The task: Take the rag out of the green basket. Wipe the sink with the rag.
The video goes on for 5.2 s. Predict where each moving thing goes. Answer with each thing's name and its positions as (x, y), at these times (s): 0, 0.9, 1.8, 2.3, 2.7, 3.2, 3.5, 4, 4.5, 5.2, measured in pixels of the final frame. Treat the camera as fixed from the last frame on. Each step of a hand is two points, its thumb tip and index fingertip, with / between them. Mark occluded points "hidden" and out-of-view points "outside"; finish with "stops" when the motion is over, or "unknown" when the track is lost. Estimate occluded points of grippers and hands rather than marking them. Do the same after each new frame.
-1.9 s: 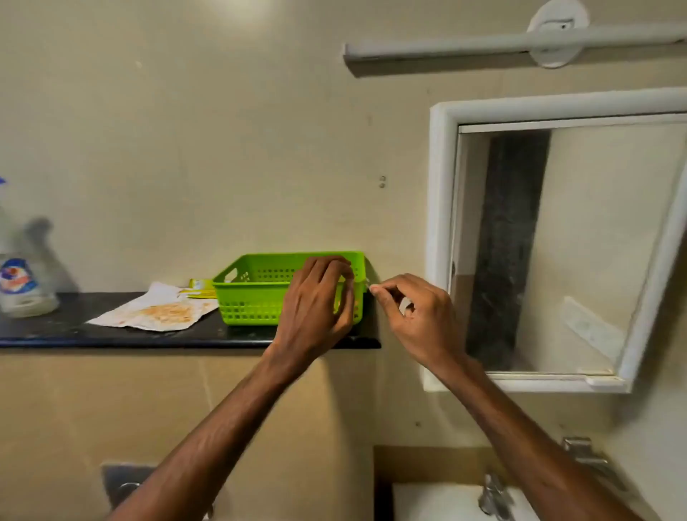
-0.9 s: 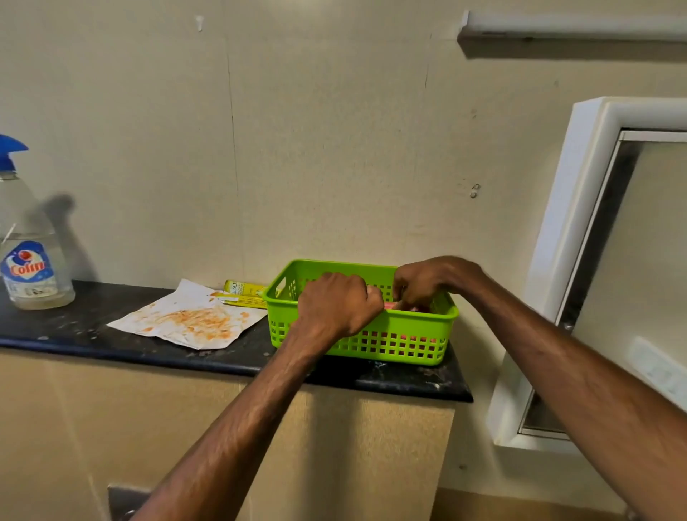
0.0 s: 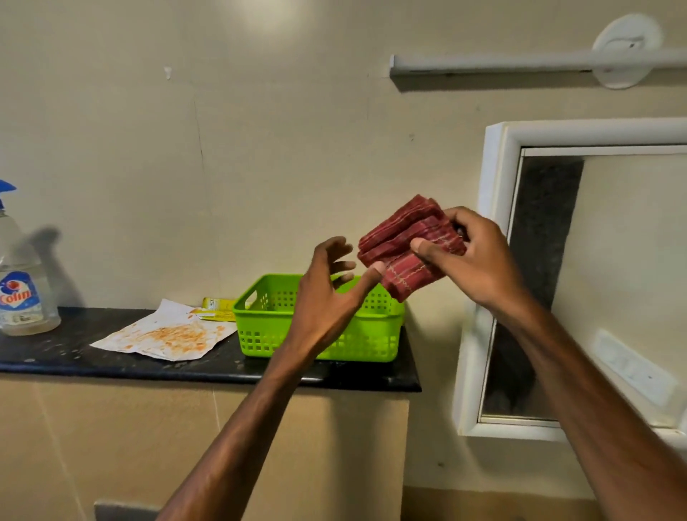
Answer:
red checked rag: (411, 247) outside outside outside outside outside outside outside outside outside
left hand: (378, 264)/(347, 239) outside outside outside outside outside outside outside outside outside
right hand: (412, 242)/(424, 228) outside outside outside outside outside outside outside outside outside

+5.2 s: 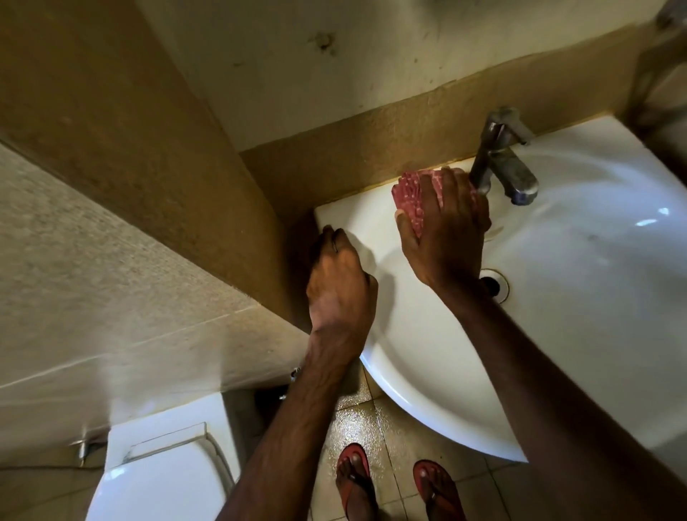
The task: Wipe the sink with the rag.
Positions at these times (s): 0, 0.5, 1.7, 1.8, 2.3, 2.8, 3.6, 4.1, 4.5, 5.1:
red checked rag: (432, 200) (461, 213) (379, 275) (379, 338) (382, 315) (435, 240) (414, 248) (458, 248) (398, 311) (379, 335)
left hand: (347, 269)/(337, 225) (345, 262)/(351, 222) (362, 259)/(360, 242) (362, 278)/(361, 243) (349, 283)/(356, 240) (393, 261)/(389, 222) (368, 271)/(388, 218) (360, 277)/(387, 216) (361, 281)/(388, 216) (363, 282)/(385, 223)
right hand: (406, 209)/(433, 173) (447, 225)/(454, 190) (358, 324)/(350, 289) (377, 358)/(360, 321) (371, 331)/(389, 284) (416, 258)/(437, 247) (399, 256)/(433, 243) (450, 256)/(477, 250) (395, 319)/(395, 293) (371, 358)/(358, 316)

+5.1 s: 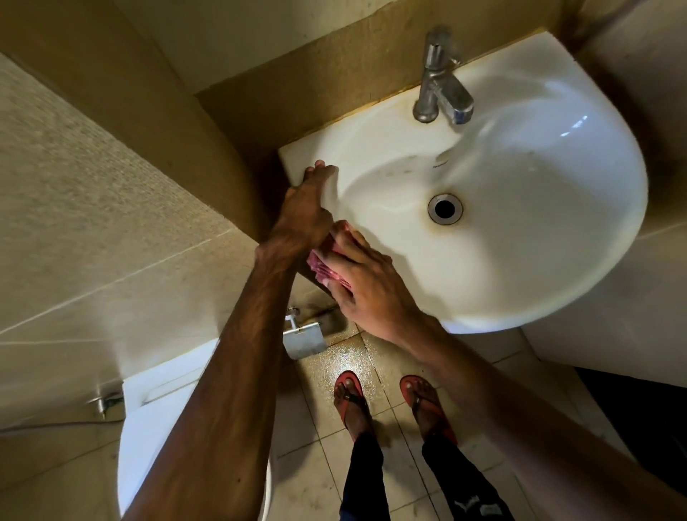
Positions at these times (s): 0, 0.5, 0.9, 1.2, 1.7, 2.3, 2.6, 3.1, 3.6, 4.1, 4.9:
red checked rag: (333, 261) (356, 289) (368, 299) (389, 296) (383, 245) (417, 221) (412, 252) (417, 281) (401, 315) (396, 314) (388, 314)
left hand: (316, 219)/(330, 166) (318, 218)/(328, 164) (321, 221)/(328, 166) (322, 224)/(330, 166) (327, 227)/(333, 165) (342, 216)/(342, 164) (348, 215)/(346, 164) (345, 216)/(344, 164) (336, 221)/(343, 167) (340, 218)/(344, 172) (392, 262)/(402, 252)
right hand: (328, 280)/(314, 248) (358, 308)/(342, 259) (373, 321)/(353, 272) (385, 295)/(376, 262) (363, 255)/(364, 224) (390, 239)/(399, 225) (398, 267)/(399, 228) (406, 287)/(398, 259) (396, 318)/(383, 278) (330, 281)/(341, 270) (382, 341)/(385, 288)

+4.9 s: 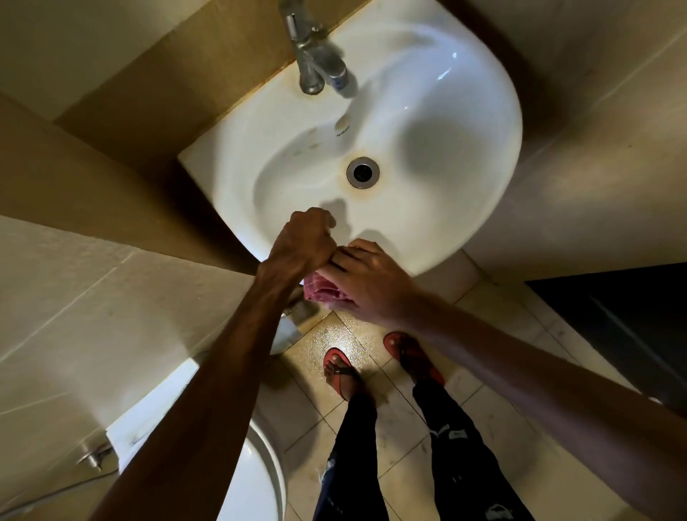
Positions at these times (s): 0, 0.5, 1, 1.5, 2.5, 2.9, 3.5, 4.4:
red checked rag: (328, 286) (404, 264) (378, 228) (369, 226) (378, 162) (382, 156) (362, 175) (322, 276)
left hand: (320, 237)/(329, 225) (335, 241)/(334, 231) (329, 233)/(331, 219) (327, 233)/(329, 214) (314, 240)/(323, 229) (328, 239)/(332, 223) (313, 229)/(313, 217) (324, 235)/(325, 238)
right hand: (331, 312)/(320, 263) (392, 292)/(381, 248) (362, 248)/(355, 226) (359, 252)/(349, 230) (371, 195)/(366, 176) (372, 189)/(360, 164) (348, 196)/(340, 171) (321, 295)/(309, 253)

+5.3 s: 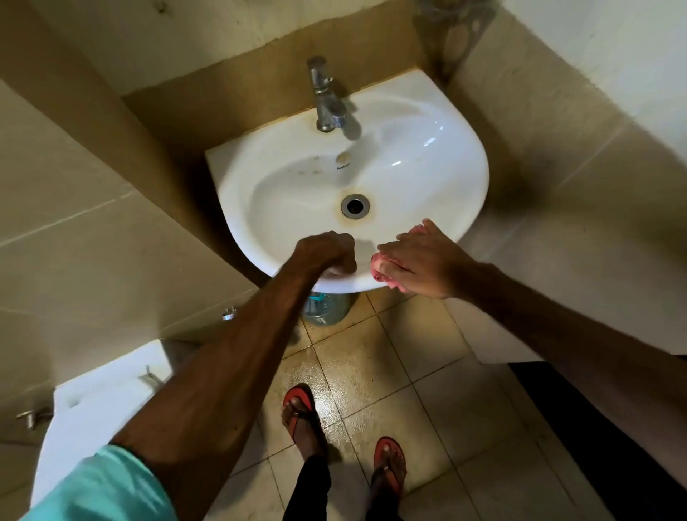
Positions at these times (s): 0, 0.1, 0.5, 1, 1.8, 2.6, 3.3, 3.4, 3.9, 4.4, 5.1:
red checked rag: (398, 262) (390, 257) (386, 229) (382, 223) (392, 258) (395, 272) (409, 263) (442, 243) (408, 263) (412, 253) (376, 208)
left hand: (351, 266)/(348, 255) (353, 264)/(348, 250) (357, 257)/(352, 243) (345, 257)/(347, 247) (347, 264)/(346, 256) (354, 266)/(348, 261) (347, 263)/(347, 260) (350, 261)/(349, 249) (346, 261)/(348, 250) (361, 263)/(350, 256) (348, 220)/(342, 216)
right hand: (383, 263)/(391, 269) (371, 257)/(382, 269) (358, 253)/(359, 223) (362, 244)/(359, 221) (385, 251)/(377, 250) (391, 275)/(377, 257) (425, 286)/(393, 251) (440, 269)/(421, 239) (412, 297)/(385, 256) (401, 267)/(400, 253) (360, 236)/(359, 218)

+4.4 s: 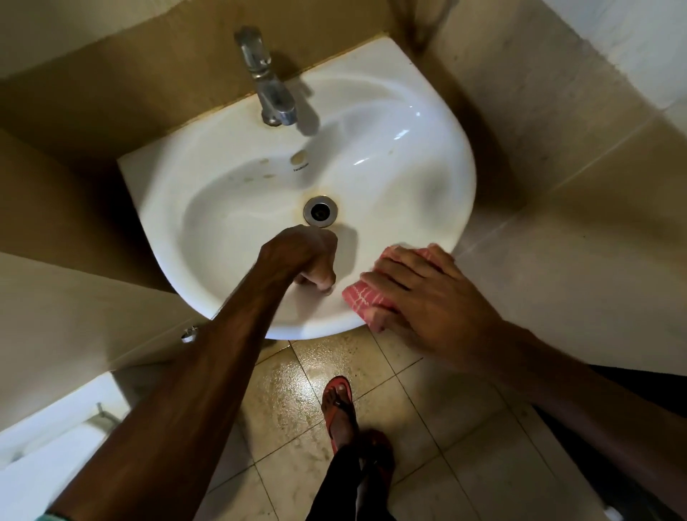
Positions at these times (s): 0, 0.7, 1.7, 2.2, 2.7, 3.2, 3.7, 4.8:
red checked rag: (386, 288) (344, 214) (367, 220) (420, 225) (411, 264) (428, 244) (445, 183) (360, 206)
left hand: (328, 294)/(315, 284) (309, 240)/(302, 232) (326, 254)/(326, 242) (332, 264)/(332, 238) (334, 260)/(333, 238) (336, 262)/(334, 243) (336, 262)/(332, 242) (328, 248)/(329, 235)
right hand: (373, 312)/(373, 283) (327, 250)/(325, 225) (343, 243)/(339, 221) (403, 238)/(418, 225) (376, 272)/(427, 246) (400, 254)/(451, 224) (431, 203)/(466, 152) (341, 233)/(334, 208)

